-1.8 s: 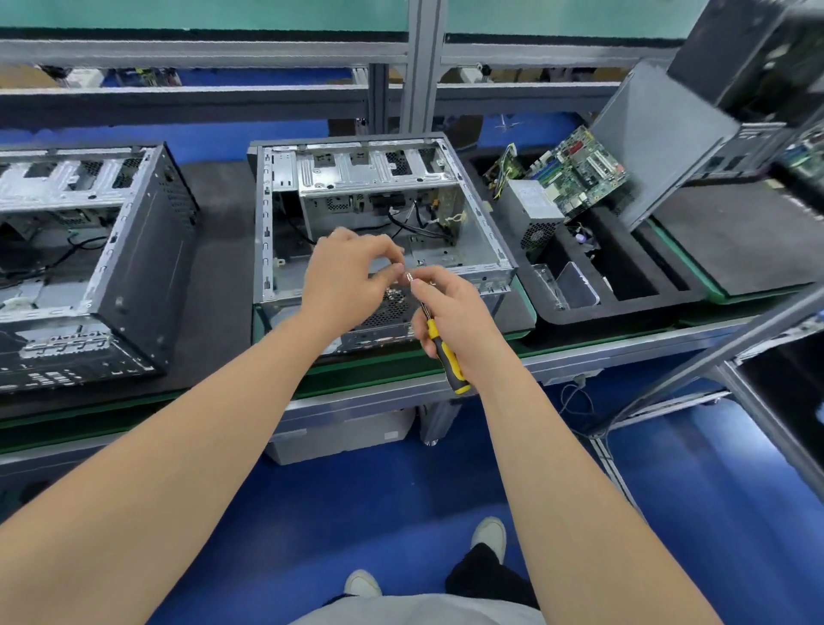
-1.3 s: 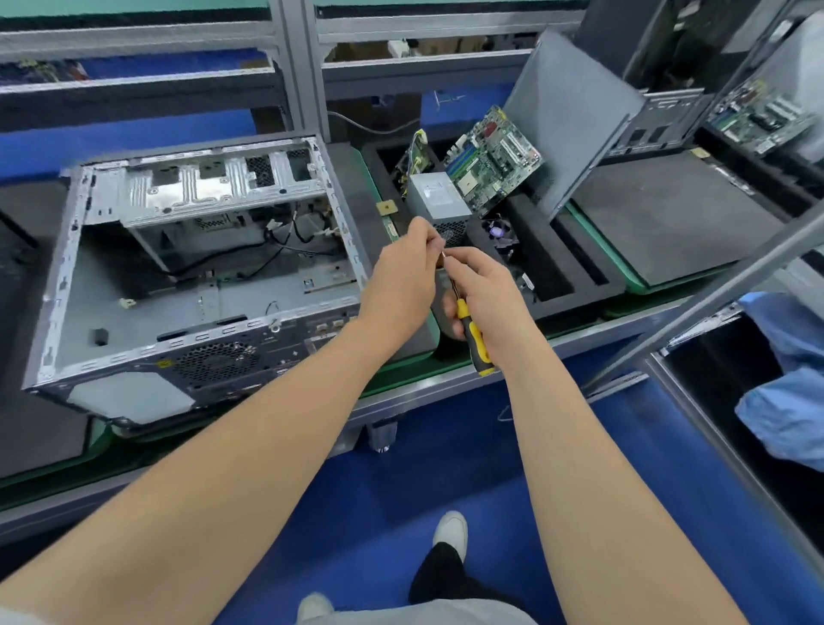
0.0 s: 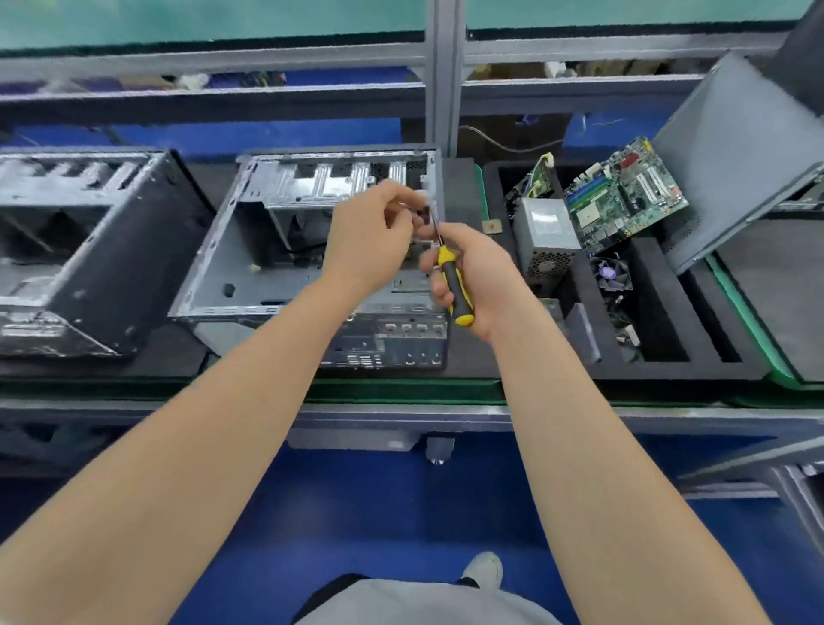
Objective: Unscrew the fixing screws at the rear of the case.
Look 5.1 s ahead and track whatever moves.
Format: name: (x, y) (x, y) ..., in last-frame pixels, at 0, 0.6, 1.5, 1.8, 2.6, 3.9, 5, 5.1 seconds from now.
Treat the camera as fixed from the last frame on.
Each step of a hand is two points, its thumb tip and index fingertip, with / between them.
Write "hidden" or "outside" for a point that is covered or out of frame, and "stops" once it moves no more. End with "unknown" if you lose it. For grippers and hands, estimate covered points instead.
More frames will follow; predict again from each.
yellow and black screwdriver: (452, 274) (274, 398) (292, 412) (291, 413) (281, 411) hidden (282, 416) (282, 415)
left hand: (397, 215)/(422, 207) (253, 365)/(246, 347) (278, 354)/(282, 329) (277, 354)/(282, 328) (265, 365)/(280, 341) (276, 356)/(283, 331) (271, 359)/(286, 331) (278, 357)/(288, 332)
right hand: (435, 230)/(418, 239) (247, 364)/(240, 374) (282, 377)/(268, 379) (281, 377)/(268, 378) (279, 372)/(258, 382) (283, 378)/(284, 377) (286, 377)/(275, 377) (282, 378)/(285, 371)

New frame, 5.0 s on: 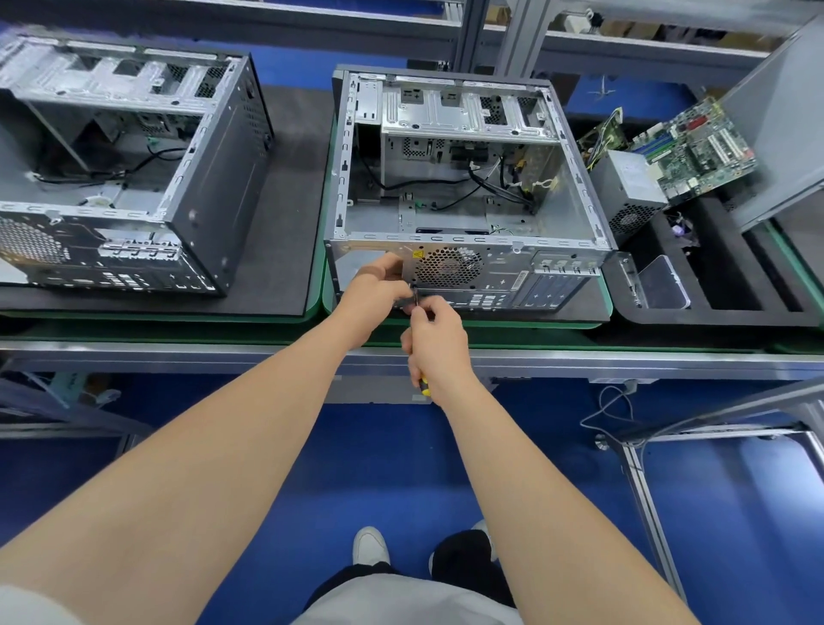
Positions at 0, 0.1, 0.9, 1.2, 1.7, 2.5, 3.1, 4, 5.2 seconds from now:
right hand: (425, 314)/(411, 314) (419, 315)/(418, 309) (421, 313)/(402, 313) (420, 317)/(419, 314) (412, 315)/(393, 317) (422, 313)/(418, 329) (415, 316)/(402, 317) stops

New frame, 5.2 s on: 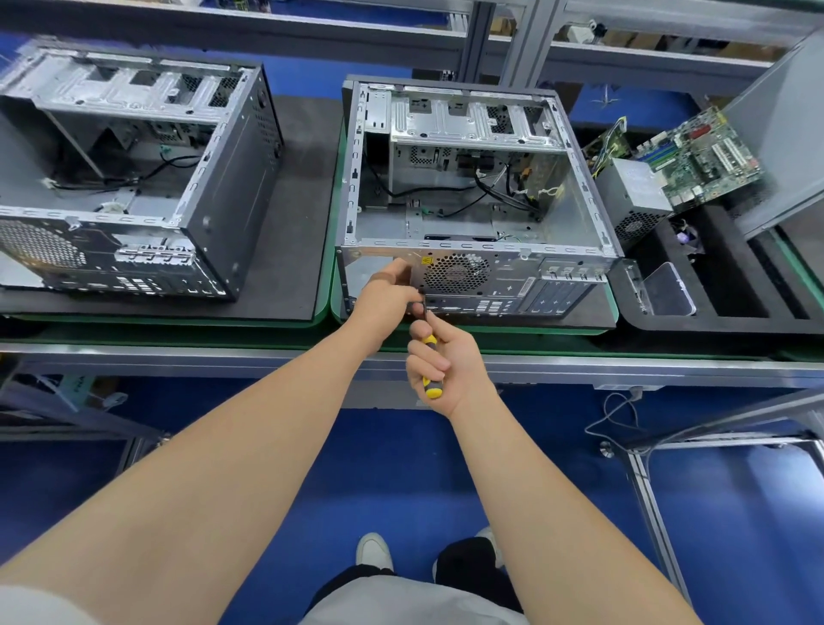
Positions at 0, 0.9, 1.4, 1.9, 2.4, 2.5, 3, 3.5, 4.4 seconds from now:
yellow and black screwdriver: (430, 350) (437, 349) (430, 358) (430, 362) (428, 356) (426, 358) (436, 353) (447, 348) (428, 345)
left hand: (413, 301)/(428, 278) (419, 297)/(426, 280) (403, 307)/(423, 272) (420, 296)/(426, 274) (411, 304)/(427, 277) (407, 305)/(426, 276) (422, 297)/(429, 281) (421, 296)/(428, 276) (411, 301)/(412, 268)

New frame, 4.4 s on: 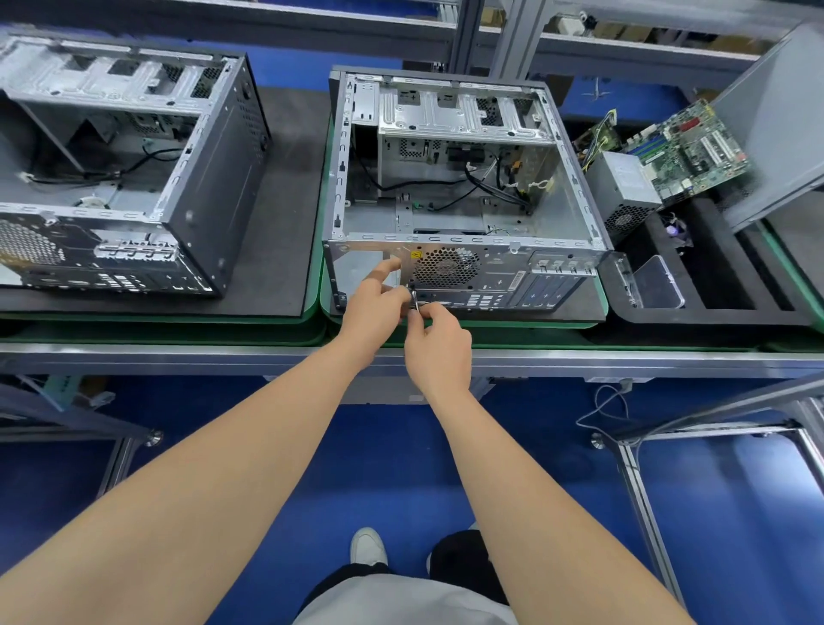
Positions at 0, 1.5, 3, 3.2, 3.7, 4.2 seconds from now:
yellow and black screwdriver: (418, 340) (438, 373) (678, 331) (674, 328) (625, 332) (549, 355)
left hand: (401, 296)/(402, 262) (429, 314)/(426, 315) (655, 282)/(653, 272) (650, 282)/(648, 272) (630, 285)/(631, 278) (559, 320)/(562, 328)
right hand: (418, 310)/(413, 317) (426, 336)/(413, 342) (669, 295)/(657, 296) (669, 293)/(654, 293) (629, 300)/(614, 303) (552, 325)/(535, 337)

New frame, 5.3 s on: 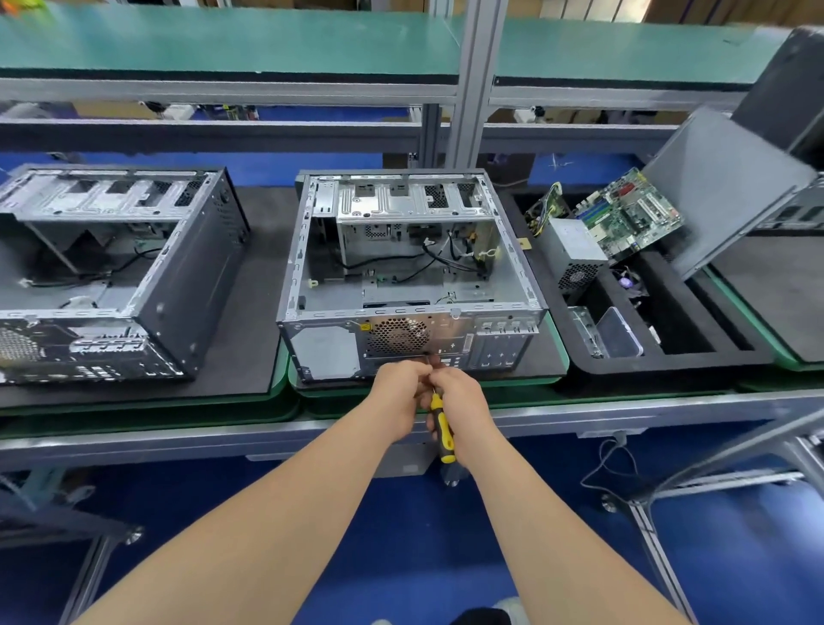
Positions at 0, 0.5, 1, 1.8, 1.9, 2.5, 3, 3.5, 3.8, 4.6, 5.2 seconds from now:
left hand: (428, 373)/(438, 376) (428, 371)/(438, 372) (438, 326)/(434, 342) (428, 347)/(414, 322) (428, 347)/(415, 322) (429, 347)/(420, 323) (427, 345)/(420, 313) (428, 344)/(426, 306) (426, 344)/(420, 324) (429, 345)/(424, 315) (427, 346)/(416, 326)

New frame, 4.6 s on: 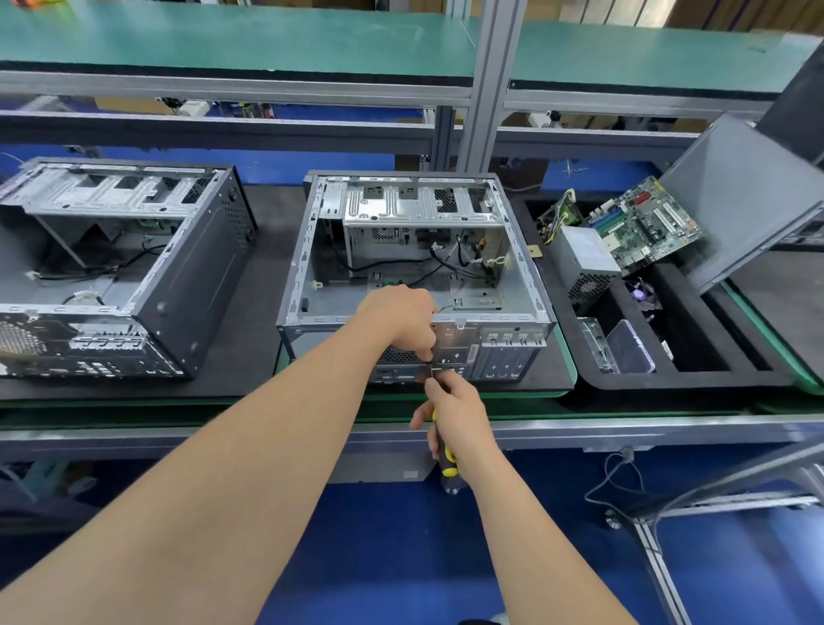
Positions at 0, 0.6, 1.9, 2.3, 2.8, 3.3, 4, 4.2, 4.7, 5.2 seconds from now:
yellow and black screwdriver: (443, 442) (446, 423) (440, 422) (441, 421) (442, 421) (445, 420) (448, 418) (443, 424) (446, 421) (449, 417)
left hand: (432, 355)/(428, 322) (430, 355)/(420, 333) (431, 351)/(412, 336) (433, 352)/(414, 334) (432, 353)/(416, 336) (433, 349)/(414, 332) (431, 353)/(416, 337) stops
right hand: (436, 380)/(425, 379) (435, 385)/(424, 382) (431, 376)/(418, 383) (435, 380)/(433, 386) (430, 384)/(414, 379) (438, 396)/(435, 383) (432, 382)/(414, 378) (433, 384)/(412, 384) (439, 403)/(441, 368) (433, 382)/(412, 379)

